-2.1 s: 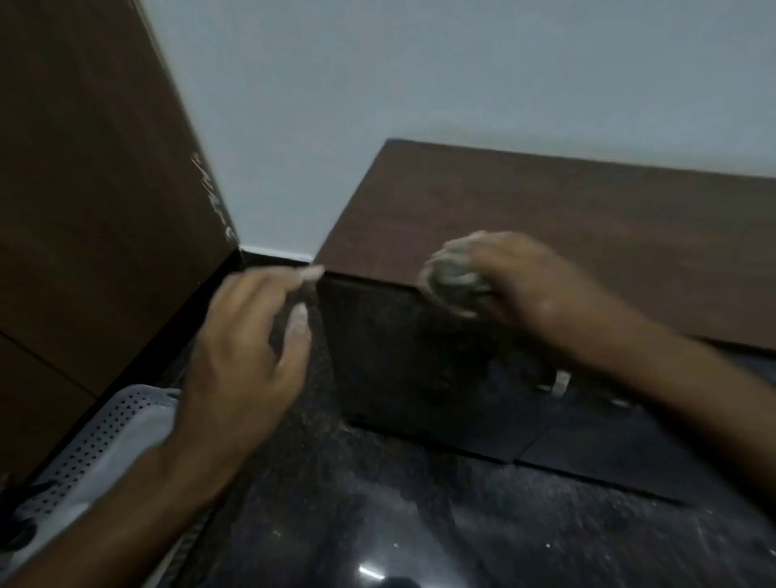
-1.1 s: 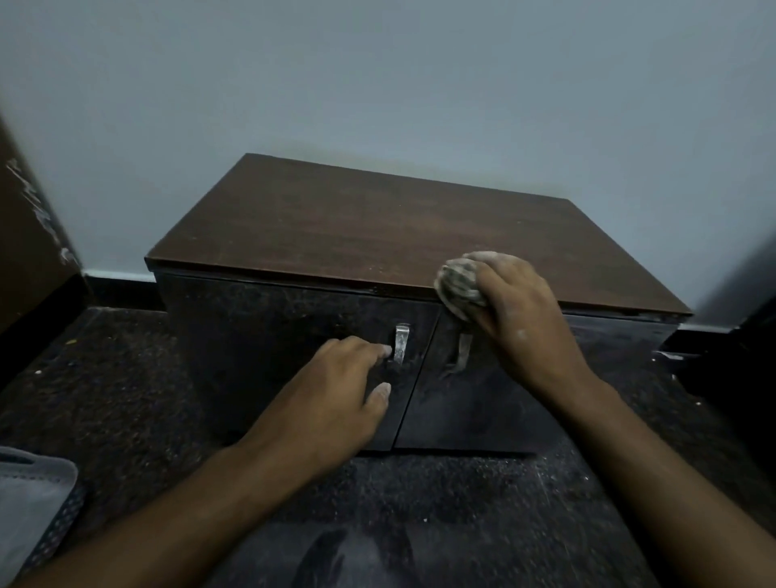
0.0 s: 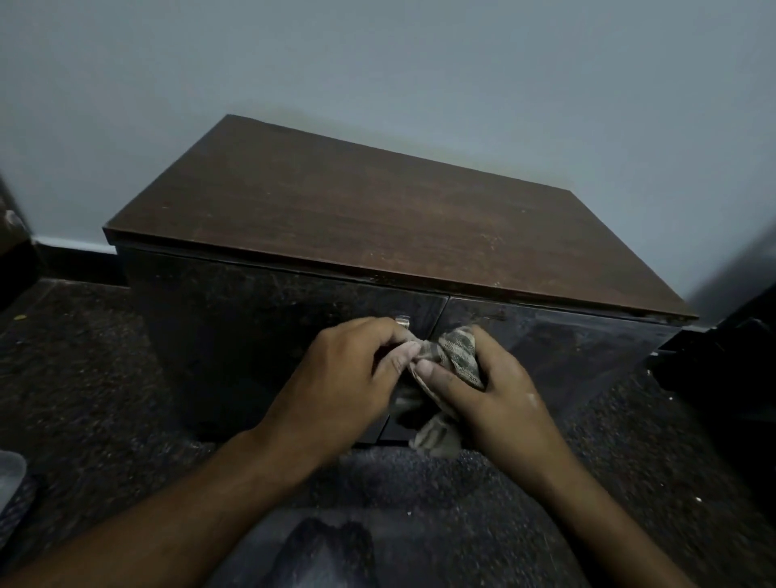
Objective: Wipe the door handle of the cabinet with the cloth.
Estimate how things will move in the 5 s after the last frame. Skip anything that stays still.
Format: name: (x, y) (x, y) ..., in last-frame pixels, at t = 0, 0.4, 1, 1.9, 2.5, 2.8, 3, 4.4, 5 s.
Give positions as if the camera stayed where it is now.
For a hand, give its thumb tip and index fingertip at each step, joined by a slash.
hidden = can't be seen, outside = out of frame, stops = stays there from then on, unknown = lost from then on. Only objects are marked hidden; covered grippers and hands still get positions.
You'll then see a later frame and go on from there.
checkered cloth: (443, 382) (401, 436) (416, 431) (405, 351) (410, 348) (402, 360) (388, 316) (435, 323) (385, 337)
left hand: (418, 343)/(419, 349) (397, 344)/(407, 359) (408, 337)/(410, 341) (394, 330)/(396, 311) (397, 335)/(391, 322) (382, 332)/(379, 322) (363, 332)/(365, 317) (353, 336)/(359, 323) (337, 335)/(344, 321)
right hand: (418, 362)/(436, 369) (409, 403)/(397, 387) (420, 361)/(405, 351) (391, 367)/(398, 339) (454, 327)/(440, 342) (444, 324)/(434, 333) (383, 333)/(386, 331) (395, 364)/(401, 332) (370, 392)/(376, 344)

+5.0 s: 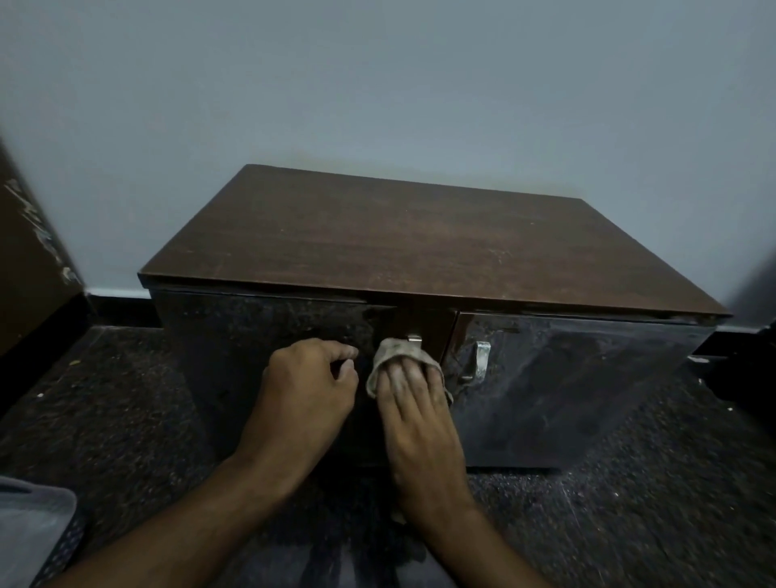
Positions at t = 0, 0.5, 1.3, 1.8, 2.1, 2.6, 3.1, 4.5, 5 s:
checkered cloth: (400, 358) (403, 347) (392, 422) (396, 440) (400, 430) (389, 438) (381, 442) (396, 439) (396, 397)
left hand: (351, 357)/(357, 343) (358, 354)/(366, 339) (394, 365)/(395, 351) (398, 368)/(400, 354) (391, 373)/(394, 359) (393, 370)/(398, 355) (387, 385)/(392, 367) (387, 381)/(384, 345) (372, 400)/(394, 347)
right hand: (389, 413)/(392, 365) (382, 400)/(385, 354) (414, 370)/(409, 374) (409, 361)/(414, 365) (405, 381)/(416, 391) (411, 360)/(411, 366) (398, 371)/(414, 382) (426, 378)/(413, 362) (428, 355)/(422, 325)

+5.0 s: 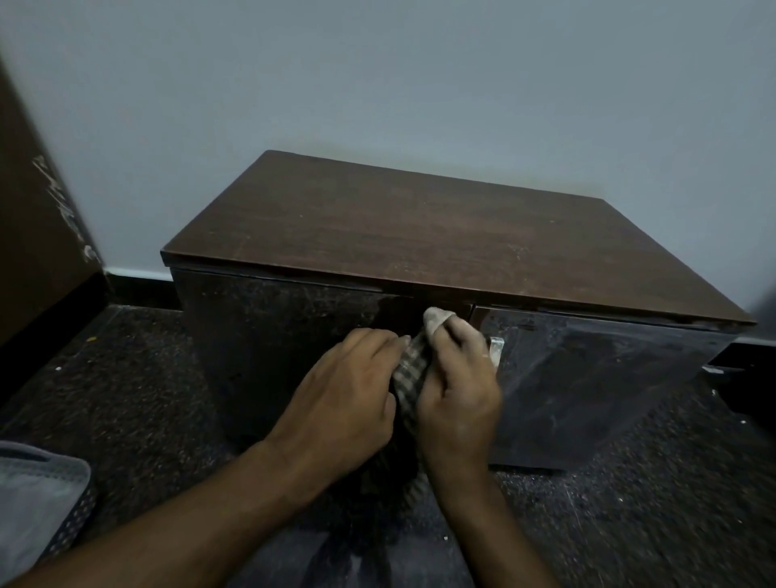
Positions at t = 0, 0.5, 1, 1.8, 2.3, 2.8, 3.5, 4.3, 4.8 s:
checkered cloth: (407, 388) (407, 412) (387, 450) (377, 465) (397, 443) (412, 437) (397, 455) (401, 444) (409, 430)
left hand: (384, 389)/(408, 338) (385, 378)/(399, 326) (363, 377)/(382, 322) (382, 377)/(391, 328) (388, 381)/(408, 331) (384, 389)/(409, 335) (394, 388)/(410, 331) (392, 394)/(410, 334) (391, 395)/(409, 337)
right hand: (442, 348)/(437, 317) (440, 349)/(439, 329) (393, 340)/(394, 332) (408, 344)/(407, 352) (425, 376)/(425, 368) (448, 357)/(439, 343) (422, 383)/(425, 364) (442, 358)/(442, 347) (433, 331)/(445, 305)

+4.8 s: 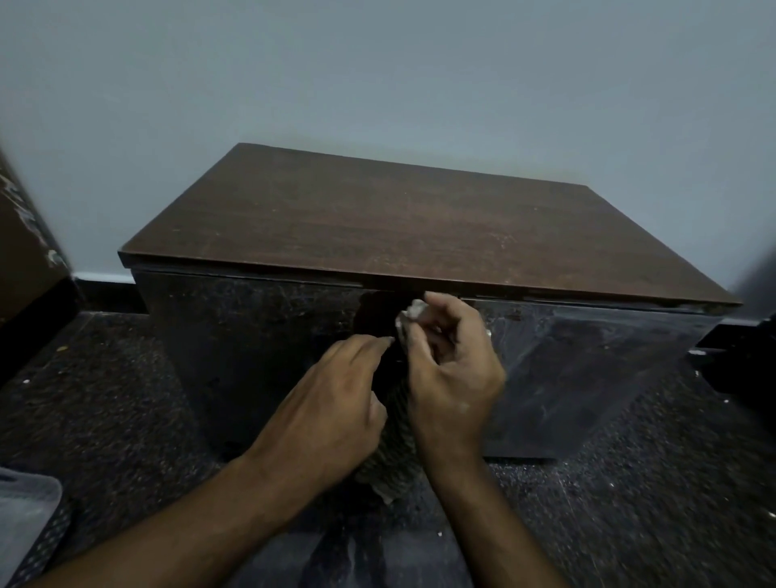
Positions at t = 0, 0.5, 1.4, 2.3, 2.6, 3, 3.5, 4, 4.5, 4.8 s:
checkered cloth: (395, 430) (384, 435) (447, 414) (483, 408) (462, 424) (455, 452) (465, 435) (461, 443) (461, 438) (471, 423)
left hand: (376, 394)/(392, 332) (378, 396)/(392, 331) (411, 395)/(437, 350) (425, 394)/(451, 352) (421, 388)/(443, 350) (428, 391)/(449, 348) (412, 387)/(433, 345) (442, 409)/(462, 361) (439, 404)/(458, 358) (422, 385)/(443, 348)
right hand: (417, 325)/(429, 298) (400, 376)/(412, 375) (481, 338)/(482, 317) (515, 331)/(520, 322) (491, 336)/(493, 325) (465, 347)/(460, 333) (507, 363)/(514, 365) (489, 359)/(493, 363) (487, 362)/(489, 371) (496, 346)/(498, 339)

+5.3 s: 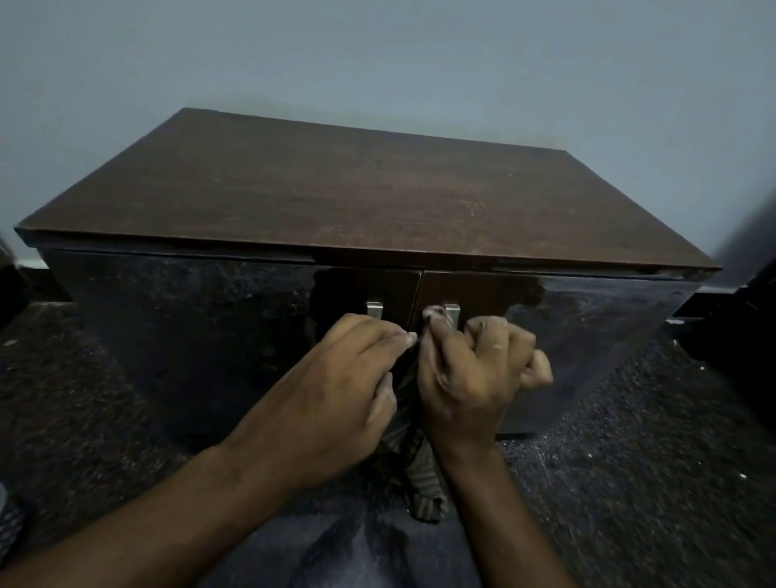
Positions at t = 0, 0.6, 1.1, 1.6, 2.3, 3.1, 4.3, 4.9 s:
checkered cloth: (410, 436) (400, 434) (419, 437) (433, 424) (419, 413) (392, 428) (403, 395) (395, 382)
left hand: (392, 380)/(412, 334) (386, 378)/(406, 333) (412, 400)/(428, 342) (433, 407)/(442, 341) (415, 388)/(415, 406) (395, 410)/(389, 420) (392, 425)/(401, 386) (391, 425)/(394, 378)
right hand: (443, 320)/(440, 323) (435, 338)/(432, 358) (446, 339)/(449, 327) (469, 346)/(465, 345) (455, 354)/(464, 338) (411, 359)/(416, 362) (437, 300)/(433, 294) (425, 296)/(420, 289)

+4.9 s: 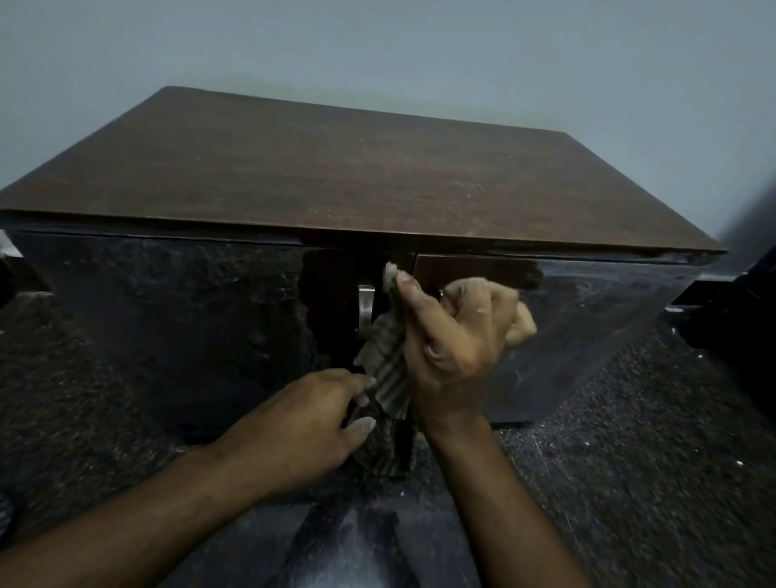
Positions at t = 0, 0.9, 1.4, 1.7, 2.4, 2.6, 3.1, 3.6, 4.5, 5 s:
checkered cloth: (388, 370) (410, 374) (419, 378) (414, 401) (406, 408) (406, 411) (433, 399) (426, 403) (426, 403) (417, 401)
left hand: (385, 414)/(388, 366) (415, 409)/(420, 339) (423, 414)/(427, 333) (419, 416)/(421, 332) (406, 419)/(410, 339) (407, 419)/(412, 341) (404, 421)/(407, 344) (398, 421)/(402, 342) (396, 418)/(397, 336) (408, 416)/(405, 331)
right hand: (419, 280)/(414, 273) (455, 307)/(455, 299) (458, 306)/(459, 300) (445, 349)/(442, 345) (439, 346)/(439, 352) (437, 350)/(436, 354) (487, 326)/(495, 314) (483, 329)/(485, 329) (466, 334)/(475, 325) (444, 344)/(456, 324)

